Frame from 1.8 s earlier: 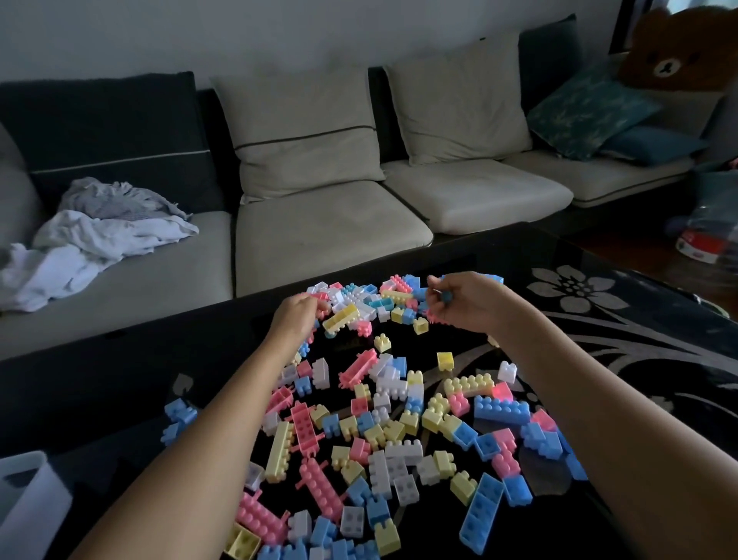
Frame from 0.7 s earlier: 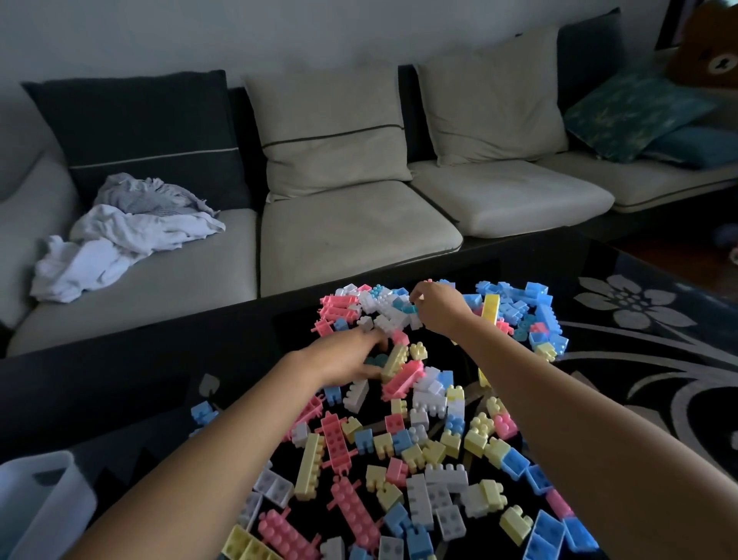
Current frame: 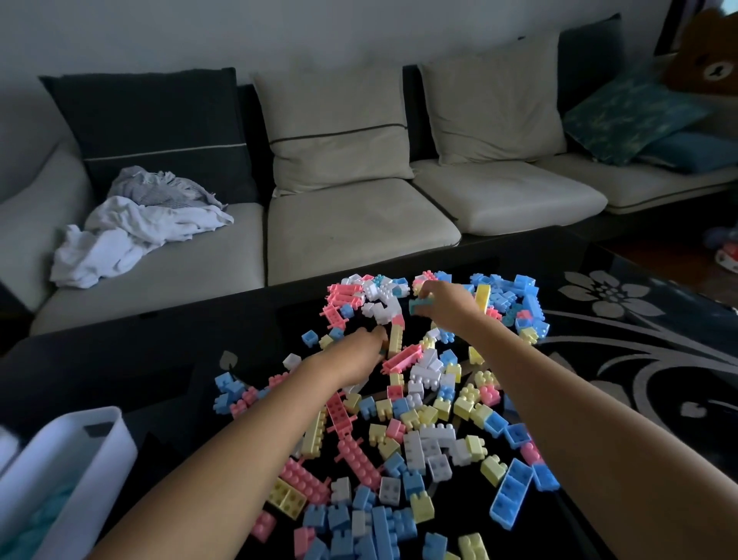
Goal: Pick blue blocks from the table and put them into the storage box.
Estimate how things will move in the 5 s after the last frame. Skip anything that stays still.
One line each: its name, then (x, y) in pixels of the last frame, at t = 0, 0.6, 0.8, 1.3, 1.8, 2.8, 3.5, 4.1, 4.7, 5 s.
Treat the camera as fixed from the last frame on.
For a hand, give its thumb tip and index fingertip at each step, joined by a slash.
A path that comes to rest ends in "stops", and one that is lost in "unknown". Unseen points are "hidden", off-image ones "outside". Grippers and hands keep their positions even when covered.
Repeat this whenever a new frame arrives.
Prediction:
handful of teal blocks: (329, 341) (261, 341) (171, 399) outside hidden hidden hidden hidden hidden hidden
handful of teal blocks: (420, 304) (379, 318) (312, 347) (55, 462) hidden hidden hidden hidden hidden hidden
handful of small teal pieces: hidden hidden hidden hidden hidden hidden hidden hidden (374, 285) (401, 266)
handful of small teal pieces: hidden hidden hidden hidden hidden hidden hidden (407, 305) (430, 323) (481, 302)
left hand: (372, 353)/(378, 342) (266, 307)/(283, 307) (180, 351)/(197, 349) outside/(2, 497) outside/(19, 435) (368, 366)/(368, 359) (362, 268)/(378, 258) (379, 292)/(381, 294) (377, 288)/(368, 298) (418, 270)/(410, 279)
right hand: (413, 304)/(420, 299) (379, 301)/(354, 293) (304, 316)/(284, 332) (19, 430)/(58, 429) (93, 387)/(135, 372) (427, 336)/(426, 322) (433, 307)/(423, 302) (407, 305)/(402, 289) (425, 332)/(421, 323) (468, 289)/(467, 287)

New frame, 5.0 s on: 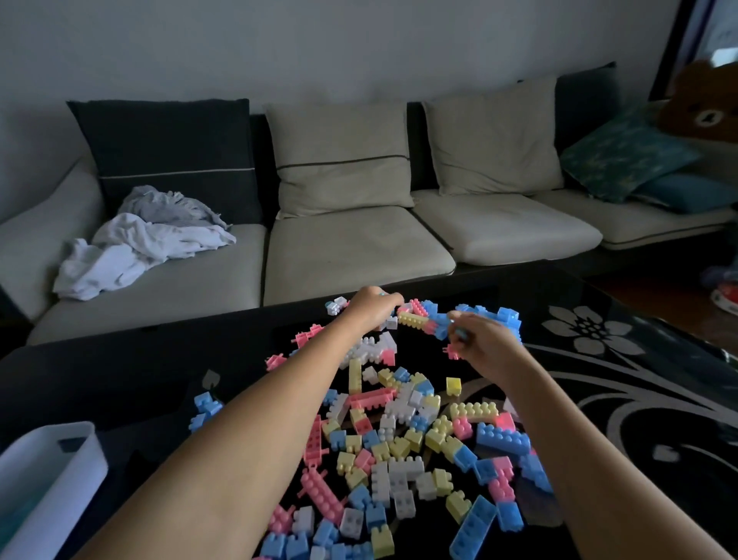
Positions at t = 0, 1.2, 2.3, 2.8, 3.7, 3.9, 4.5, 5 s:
handful of small teal pieces: (383, 294) (459, 338) (469, 332) (474, 353) (164, 427) (15, 482) hidden hidden
handful of small teal pieces: (460, 334) hidden hidden hidden (352, 398) (210, 421) hidden hidden
left hand: (400, 299)/(391, 308) (452, 345)/(463, 326) (475, 330)/(484, 337) (483, 357)/(474, 350) (189, 377)/(182, 393) (27, 435)/(26, 468) outside (302, 407)/(306, 410)
right hand: (448, 320)/(447, 318) (497, 344)/(515, 333) (524, 333)/(512, 335) (511, 361)/(510, 348) (333, 371)/(325, 379) (191, 394)/(173, 403) (22, 391)/(23, 417) (392, 353)/(392, 364)

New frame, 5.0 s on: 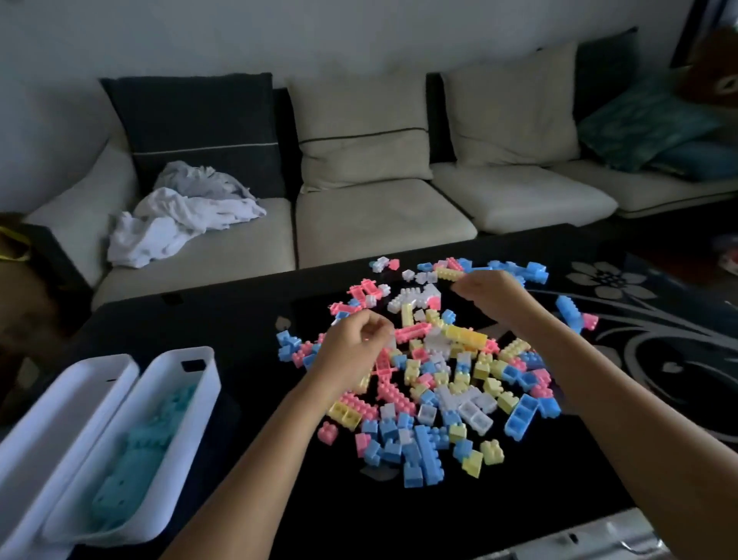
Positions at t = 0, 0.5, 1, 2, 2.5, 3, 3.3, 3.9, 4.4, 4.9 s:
small round teal piece: (532, 299) (532, 299) (532, 301) hidden hidden hidden hidden hidden hidden (375, 355)
small teal block: hidden (429, 265) (429, 265) (429, 265) (429, 265) (430, 266) (430, 267) (426, 268) (347, 315) hidden
left hand: (394, 323)/(395, 327) (464, 367)/(454, 339) (466, 363)/(452, 333) (453, 314)/(439, 289) (490, 313)/(476, 287) (431, 272)/(436, 256) (421, 264)/(431, 261) (426, 270)/(432, 274) (351, 322)/(367, 316) (381, 339)/(391, 333)
right hand: (455, 288)/(453, 299) (514, 355)/(498, 341) (533, 306)/(521, 291) (515, 288)/(487, 280) (541, 250)/(532, 249) (516, 269)/(491, 278) (530, 291)/(499, 290) (568, 272)/(543, 269) (461, 330)/(435, 324) (380, 334)/(358, 301)

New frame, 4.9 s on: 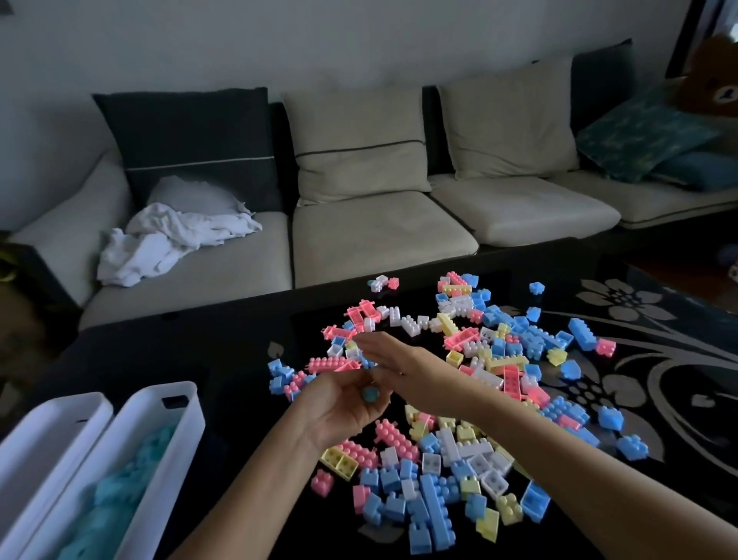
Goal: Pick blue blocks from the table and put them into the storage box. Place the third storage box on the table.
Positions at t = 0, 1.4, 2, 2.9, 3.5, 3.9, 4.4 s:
white plastic storage box: (44, 462) (44, 462) (44, 462) (44, 462) (44, 462) (44, 462) outside
small round teal piece: (370, 394) hidden hidden (387, 431) hidden hidden hidden
left hand: (377, 375)/(389, 369) (279, 353)/(281, 338) (405, 479)/(375, 433) (402, 400)/(416, 410) (149, 420)/(153, 439) (87, 446)/(102, 425) outside
right hand: (376, 369)/(351, 332) (376, 303)/(376, 303) (406, 380)/(397, 377) (407, 421)/(399, 393) (409, 426)/(408, 408) (376, 440)/(378, 415) (253, 536)/(256, 476)

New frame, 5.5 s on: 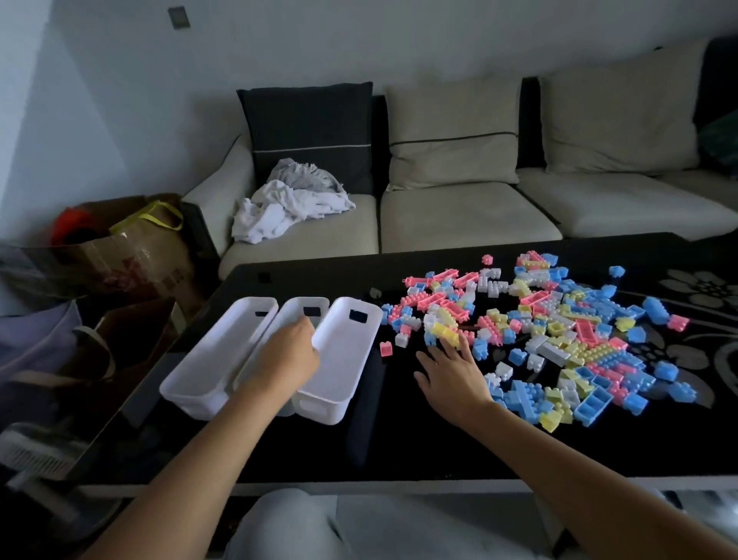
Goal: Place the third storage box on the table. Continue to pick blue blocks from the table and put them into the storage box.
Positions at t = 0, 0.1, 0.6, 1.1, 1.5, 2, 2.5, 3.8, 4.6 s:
handful of blue blocks: hidden hidden hidden (500, 399) (491, 374) (437, 339) (325, 353) (322, 382) (322, 382)
handful of blue blocks: hidden hidden (588, 413) (591, 406) (578, 380) (567, 348) (346, 338) (349, 343) (349, 343)
bunch of blue blocks with long brick: hidden hidden (528, 387) (528, 387) (528, 387) (528, 387) (528, 387) (508, 369) (577, 314)
left hand: (304, 341)/(307, 338) (307, 339)/(312, 321) (434, 370)/(435, 342) (523, 402)/(514, 370) (511, 378)/(501, 357) (440, 322)/(458, 336) (335, 345)/(325, 355) (482, 354)/(478, 327) (474, 317)/(486, 320)
right hand: (415, 367)/(417, 349) (416, 366)/(418, 346) (486, 371)/(481, 324) (559, 426)/(563, 374) (567, 385)/(567, 373) (536, 341)/(559, 365) (352, 325)/(349, 327) (509, 379)/(513, 361) (576, 312)/(551, 303)

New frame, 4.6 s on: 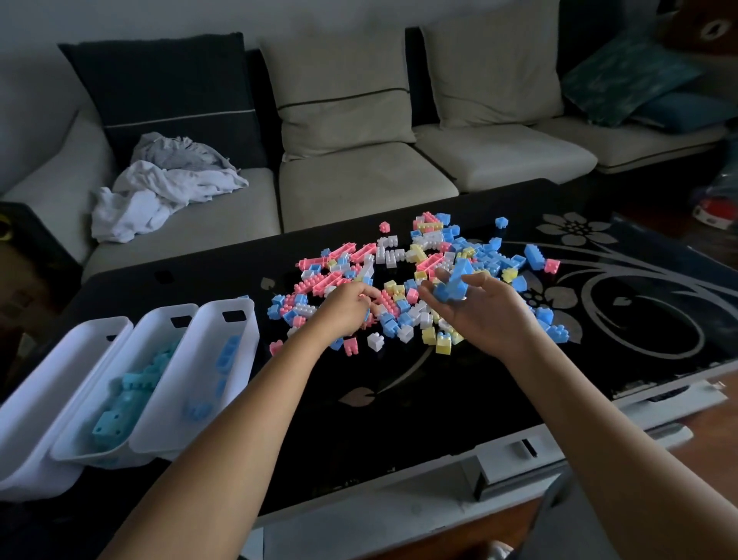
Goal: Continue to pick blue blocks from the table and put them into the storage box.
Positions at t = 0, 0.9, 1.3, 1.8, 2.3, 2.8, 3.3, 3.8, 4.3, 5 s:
bunch of blue blocks with long brick: (453, 283) (466, 299) (374, 311) (215, 359) hidden hidden hidden hidden hidden hidden
handful of blue blocks: (369, 300) (359, 287) (223, 326) (202, 387) hidden hidden hidden hidden hidden hidden
handful of small blue blocks: hidden hidden hidden hidden (328, 342) (325, 341) (335, 343) (345, 345) (370, 320) (255, 307)
handful of small blue blocks: hidden hidden hidden hidden hidden (314, 342) (310, 326) (306, 311) (307, 321) hidden
left hand: (366, 297)/(380, 297) (378, 279)/(372, 299) (243, 314)/(224, 348) (218, 378)/(210, 381) (246, 328)/(252, 323) (305, 335)/(313, 320) (283, 309)/(285, 299) (305, 325)/(307, 323) (318, 314)/(318, 313) (208, 378)/(206, 379)
right hand: (454, 279)/(434, 272) (461, 269)/(451, 291) (360, 288)/(353, 310) (217, 304)/(220, 325) (320, 303)/(318, 304) (324, 342)/(305, 318) (332, 343)/(319, 343) (344, 344)/(332, 342) (367, 327)/(360, 320) (246, 290)/(242, 290)

